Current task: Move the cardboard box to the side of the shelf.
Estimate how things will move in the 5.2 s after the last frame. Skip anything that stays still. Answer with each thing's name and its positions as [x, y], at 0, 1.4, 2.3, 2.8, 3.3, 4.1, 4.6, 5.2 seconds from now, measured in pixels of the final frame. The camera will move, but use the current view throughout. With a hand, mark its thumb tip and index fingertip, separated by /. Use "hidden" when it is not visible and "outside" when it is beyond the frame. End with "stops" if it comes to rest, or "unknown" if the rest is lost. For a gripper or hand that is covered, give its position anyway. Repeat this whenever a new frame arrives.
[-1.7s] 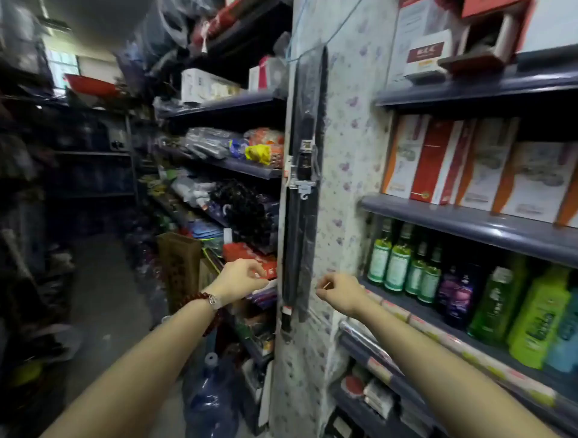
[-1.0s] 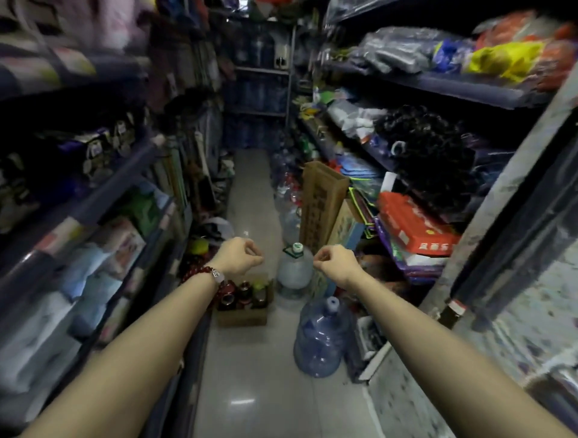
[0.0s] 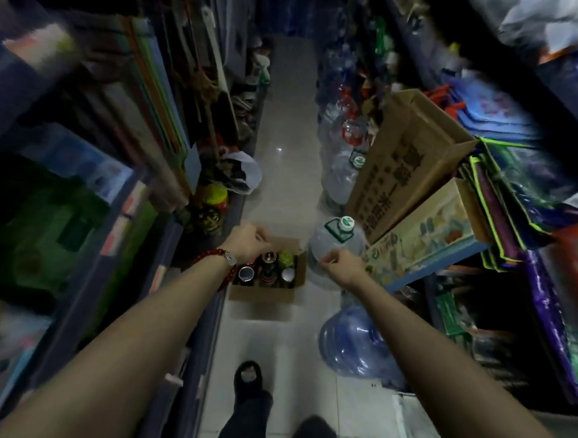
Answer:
open cardboard box: [267, 276] [269, 265] [270, 269] [279, 246] [319, 240] [396, 365] outside outside
red thermos with black label: [252, 256] [252, 256] [252, 255] [261, 223] [307, 203] [422, 316] outside outside
green sport thermos: [286, 259] [286, 259] [291, 256] [308, 234] [363, 241] [456, 423] outside outside
black thermos with steel lid: [246, 275] [246, 275] [249, 269] [254, 239] [290, 217] [388, 313] outside outside
clear glass thermos with silver lid: [287, 275] [287, 275] [291, 273] [305, 254] [348, 266] [409, 428] outside outside
gold thermos: [269, 258] [269, 258] [273, 253] [287, 226] [337, 219] [444, 367] outside outside
clear leaf-print bottle with black and orange lid: [267, 275] [267, 275] [271, 271] [280, 246] [319, 243] [396, 369] outside outside
left hand: [272, 244]/[268, 243] [248, 246]/[237, 244] [240, 250]/[239, 254] [246, 216]/[245, 216] [295, 190]/[291, 196] [418, 290]/[410, 288] outside outside
right hand: [323, 262]/[329, 269] [299, 262]/[313, 259] [300, 261]/[303, 263] [317, 243]/[323, 244] [372, 257]/[378, 261] outside outside unknown

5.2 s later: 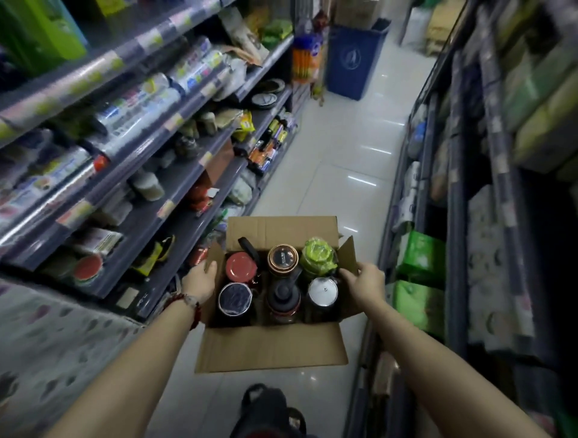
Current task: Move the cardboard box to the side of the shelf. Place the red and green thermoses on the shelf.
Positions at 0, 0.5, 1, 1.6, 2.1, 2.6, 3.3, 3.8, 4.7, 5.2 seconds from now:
open cardboard box: [280, 291] [312, 206] [304, 161] [256, 190] [226, 247] [255, 293] [276, 350] [275, 361] stops
red thermos with black label: [241, 268] [283, 186] [276, 156] [232, 203] [222, 278] [272, 324] [294, 372] [291, 382] [289, 382] [287, 387]
green sport thermos: [318, 256] [342, 185] [315, 141] [242, 170] [192, 237] [211, 305] [244, 362] [247, 373] stops
black thermos with steel lid: [235, 300] [280, 207] [285, 170] [254, 205] [248, 256] [284, 293] [299, 349] [296, 360] stops
clear glass thermos with silver lid: [322, 293] [345, 214] [328, 162] [267, 179] [219, 228] [226, 280] [251, 338] [253, 351] stops
gold thermos: [283, 259] [314, 183] [296, 145] [235, 185] [203, 255] [238, 315] [267, 369] [267, 378] stops
clear leaf-print bottle with black and orange lid: [284, 299] [315, 212] [309, 167] [262, 193] [234, 243] [254, 287] [275, 343] [274, 356] stops
left hand: [214, 260]/[212, 262] [263, 186]/[259, 194] [255, 167]/[253, 177] [221, 227]/[219, 236] [228, 306]/[225, 317] [292, 338]/[292, 346] [309, 383]/[309, 386] [307, 393]/[306, 398] [296, 379]/[291, 394] [278, 374]/[286, 404]
right hand: [342, 269]/[345, 268] [360, 192]/[362, 194] [332, 138]/[332, 139] [258, 154]/[256, 155] [199, 212]/[198, 213] [203, 285]/[202, 284] [233, 348]/[231, 348] [236, 359]/[235, 357] [235, 346]/[223, 357] [253, 372]/[239, 384]

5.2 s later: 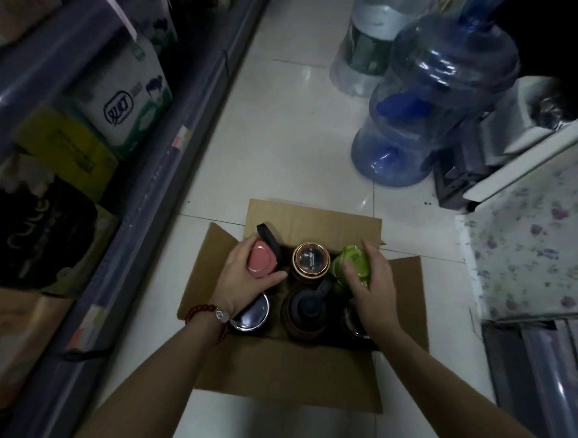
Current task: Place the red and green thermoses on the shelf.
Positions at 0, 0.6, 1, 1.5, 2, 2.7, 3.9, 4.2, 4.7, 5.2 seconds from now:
red thermos with black label: [261, 260] [257, 256] [262, 226] hidden hidden hidden hidden hidden hidden hidden
green sport thermos: [352, 266] [351, 262] [382, 247] hidden hidden hidden hidden hidden hidden hidden
left hand: [286, 277]/[259, 233] [280, 267]/[250, 230] [293, 235]/[252, 197] unknown
right hand: [345, 262]/[362, 239] [330, 265]/[357, 242] [366, 234]/[413, 208] unknown

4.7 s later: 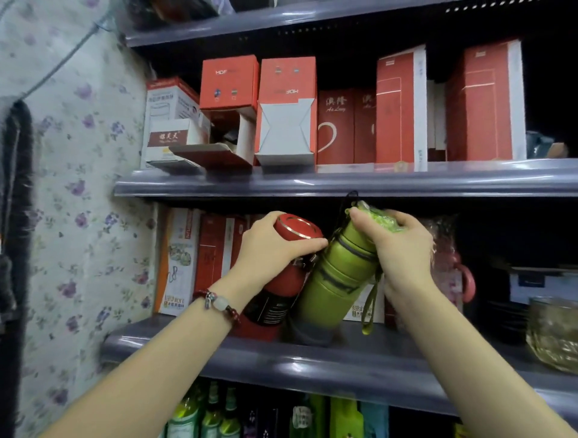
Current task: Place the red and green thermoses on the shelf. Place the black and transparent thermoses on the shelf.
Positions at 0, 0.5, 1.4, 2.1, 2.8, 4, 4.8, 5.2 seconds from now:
red thermos with black label: [275, 282] [261, 278] [262, 276] [256, 269] stops
green sport thermos: [341, 275] [301, 274] [302, 272] [302, 263] stops
left hand: [328, 241]/[299, 219] [277, 224]/[262, 224] [265, 290]/[253, 267] [229, 312]/[225, 301] outside unknown
right hand: [349, 209]/[373, 208] [276, 216]/[305, 204] [284, 298]/[303, 278] [285, 328]/[300, 307] outside unknown

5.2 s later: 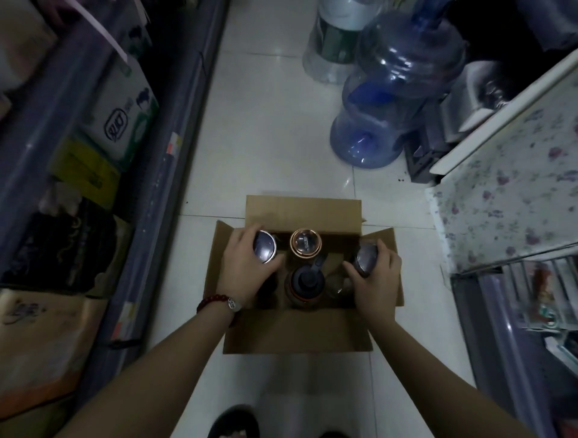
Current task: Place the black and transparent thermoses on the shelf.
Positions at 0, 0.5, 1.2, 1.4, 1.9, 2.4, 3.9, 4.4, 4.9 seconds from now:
clear glass thermos with silver lid: [359, 265] outside hidden hidden hidden hidden hidden hidden hidden
left hand: [282, 253]/[262, 221] outside unknown
right hand: [346, 262]/[378, 238] [562, 35]/outside unknown

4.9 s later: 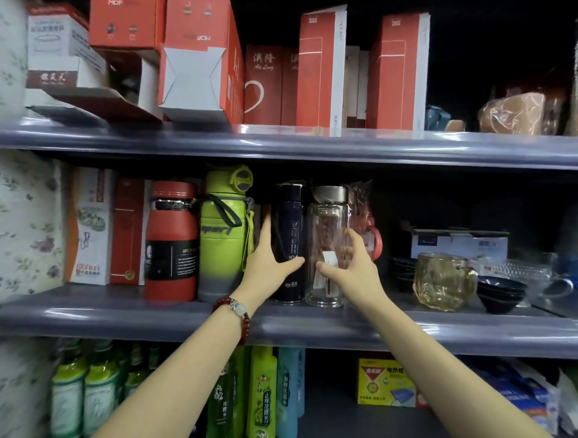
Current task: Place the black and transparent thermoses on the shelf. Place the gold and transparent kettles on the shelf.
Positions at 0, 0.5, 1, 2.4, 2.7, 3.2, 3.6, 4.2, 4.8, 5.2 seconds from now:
left hand: [305, 258]/[269, 212] [282, 284]/[286, 270] outside unknown
right hand: [318, 263]/[346, 226] [307, 295]/[314, 259] outside/[77, 435] unknown

